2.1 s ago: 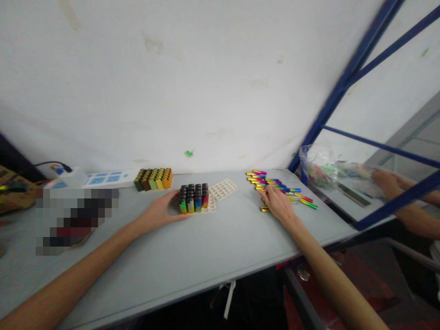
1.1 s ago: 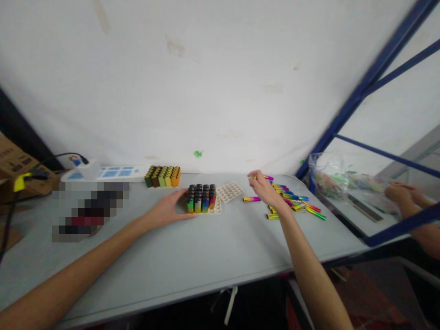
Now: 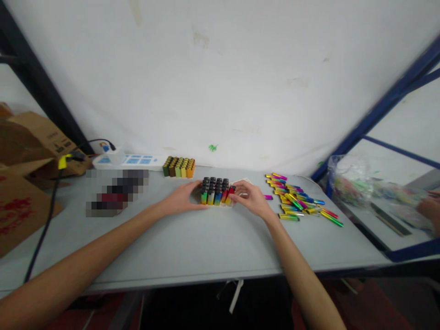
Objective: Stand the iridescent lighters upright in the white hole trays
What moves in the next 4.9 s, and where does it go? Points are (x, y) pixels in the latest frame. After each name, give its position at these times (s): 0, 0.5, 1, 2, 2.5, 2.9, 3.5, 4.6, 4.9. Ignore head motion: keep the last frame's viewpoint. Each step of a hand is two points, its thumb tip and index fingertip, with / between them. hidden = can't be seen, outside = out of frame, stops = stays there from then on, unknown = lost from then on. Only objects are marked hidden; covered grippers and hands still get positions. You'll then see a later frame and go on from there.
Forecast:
red and gold lighter: (231, 192) (228, 197) (224, 198) stops
magenta and gold lighter: hidden hidden hidden hidden hidden (276, 182) (259, 170) (237, 185) (235, 185)
magenta and gold lighter: hidden hidden hidden hidden (270, 176) (256, 181) stops
right hand: (230, 197)/(231, 189) (228, 201)/(228, 194) (227, 199)/(231, 194) (260, 171)/(262, 177) (272, 179)/(272, 179) (279, 185)/(271, 183) (260, 173)/(255, 171) (229, 187)/(235, 191) (228, 189)/(234, 189)

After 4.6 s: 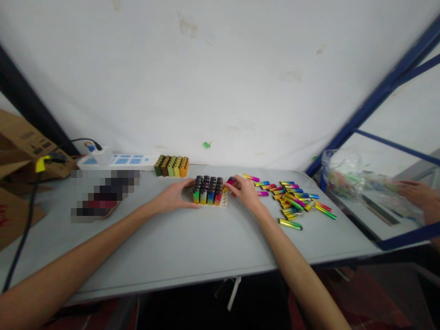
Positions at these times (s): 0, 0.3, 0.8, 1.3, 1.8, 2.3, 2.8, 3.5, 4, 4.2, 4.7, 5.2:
magenta and gold lighter: (262, 193) (262, 193) (262, 193) (254, 193) (244, 184) (230, 190) (228, 188) (226, 186) stops
right hand: (223, 185)/(230, 188) (223, 187)/(228, 187) (226, 190)/(227, 185) (256, 196)/(255, 193) (240, 185)/(241, 184) (225, 195)/(227, 191) (223, 190)/(232, 189) (222, 190)/(229, 186) (228, 192)/(230, 193) (252, 181)/(251, 180) (251, 178)/(249, 175) (255, 176)/(253, 174)

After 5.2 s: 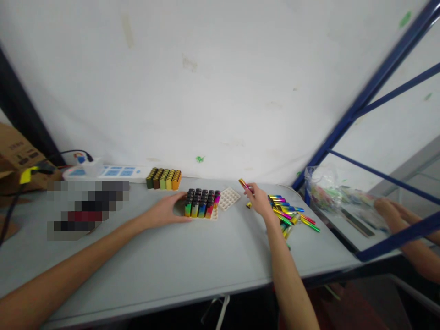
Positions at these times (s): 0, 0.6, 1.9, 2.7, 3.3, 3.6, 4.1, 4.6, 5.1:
magenta and gold lighter: (245, 187) (230, 197) (218, 203) (217, 202) (217, 202) (217, 202) (217, 202) (217, 202) hidden
blue and gold lighter: (253, 197) (253, 197) (253, 197) (242, 195) (224, 205) (220, 207) stops
right hand: (245, 189)/(244, 188) (226, 198)/(227, 196) (215, 208)/(220, 208) (237, 202)/(239, 190) (225, 208)/(226, 202) (219, 209)/(220, 202) (219, 209)/(220, 201) (217, 211)/(220, 209) (253, 201)/(251, 201)

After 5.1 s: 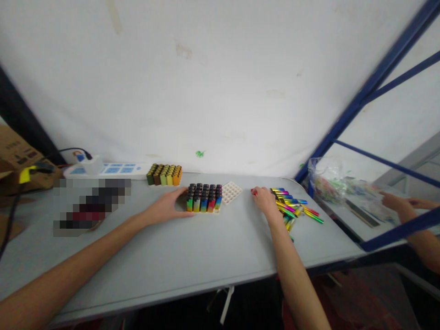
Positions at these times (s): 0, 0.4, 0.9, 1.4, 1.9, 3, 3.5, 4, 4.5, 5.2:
white hole tray filled with iridescent lighters: (203, 201) (203, 201) (203, 201) (203, 201) (203, 201) (204, 200) (196, 192) (198, 187) (203, 184) (207, 178)
white hole tray: (231, 192) (231, 192) (231, 192) (231, 192) (231, 192) (231, 192) (225, 194) (224, 206) stops
red and gold lighter: (254, 192) (244, 187) (229, 197) (221, 206) (219, 204) (217, 205) (210, 195) (212, 186) (217, 183) (218, 183)
left hand: (194, 214)/(191, 191) (194, 214)/(191, 191) (195, 215)/(193, 192) (195, 215)/(194, 192) (195, 215)/(194, 192) (194, 215)/(194, 192) (189, 205)/(183, 188) (192, 197)/(182, 185) (192, 198)/(190, 195) (197, 204)/(197, 190)
right hand: (254, 194)/(253, 194) (243, 190)/(241, 185) (229, 198)/(231, 193) (216, 205)/(228, 200) (211, 207)/(227, 202) (210, 213)/(223, 206) (223, 204)/(224, 193) (224, 219)/(222, 197) stops

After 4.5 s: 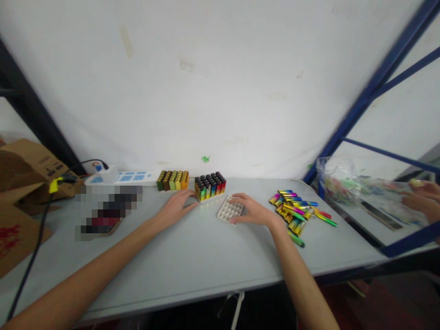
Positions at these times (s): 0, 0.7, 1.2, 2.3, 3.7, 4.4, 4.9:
white hole tray: (230, 210) (231, 210) (219, 211) (214, 209) stops
left hand: (199, 203)/(198, 199) (205, 209)/(204, 194) (206, 210)/(208, 198) (207, 218)/(209, 208) (207, 218)/(208, 207) (207, 218)/(209, 208) (205, 222)/(206, 198)
right hand: (231, 225)/(228, 204) (231, 222)/(227, 203) (231, 211)/(227, 202) (274, 189)/(277, 188) (274, 186)/(273, 185) (262, 196)/(259, 192) (259, 197)/(259, 192)

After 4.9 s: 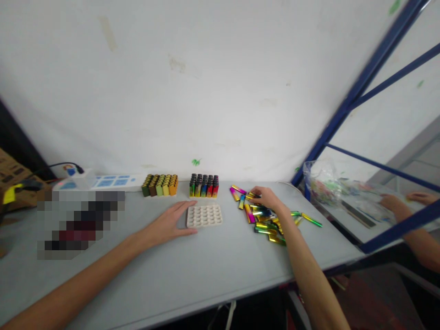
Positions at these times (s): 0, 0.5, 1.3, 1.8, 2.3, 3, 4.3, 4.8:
blue and gold lighter: (253, 195) (253, 189) (211, 203) (203, 205) (199, 205) (195, 204) stops
magenta and gold lighter: (235, 195) (235, 195) (235, 195) (235, 195) (235, 195) (233, 193) (227, 195) (207, 205)
right hand: (251, 200)/(250, 195) (250, 192)/(250, 191) (203, 210)/(211, 209) (202, 209)/(202, 207) (196, 209)/(199, 210) (228, 196)/(229, 192) (225, 197)/(223, 193) (206, 206)/(209, 199)

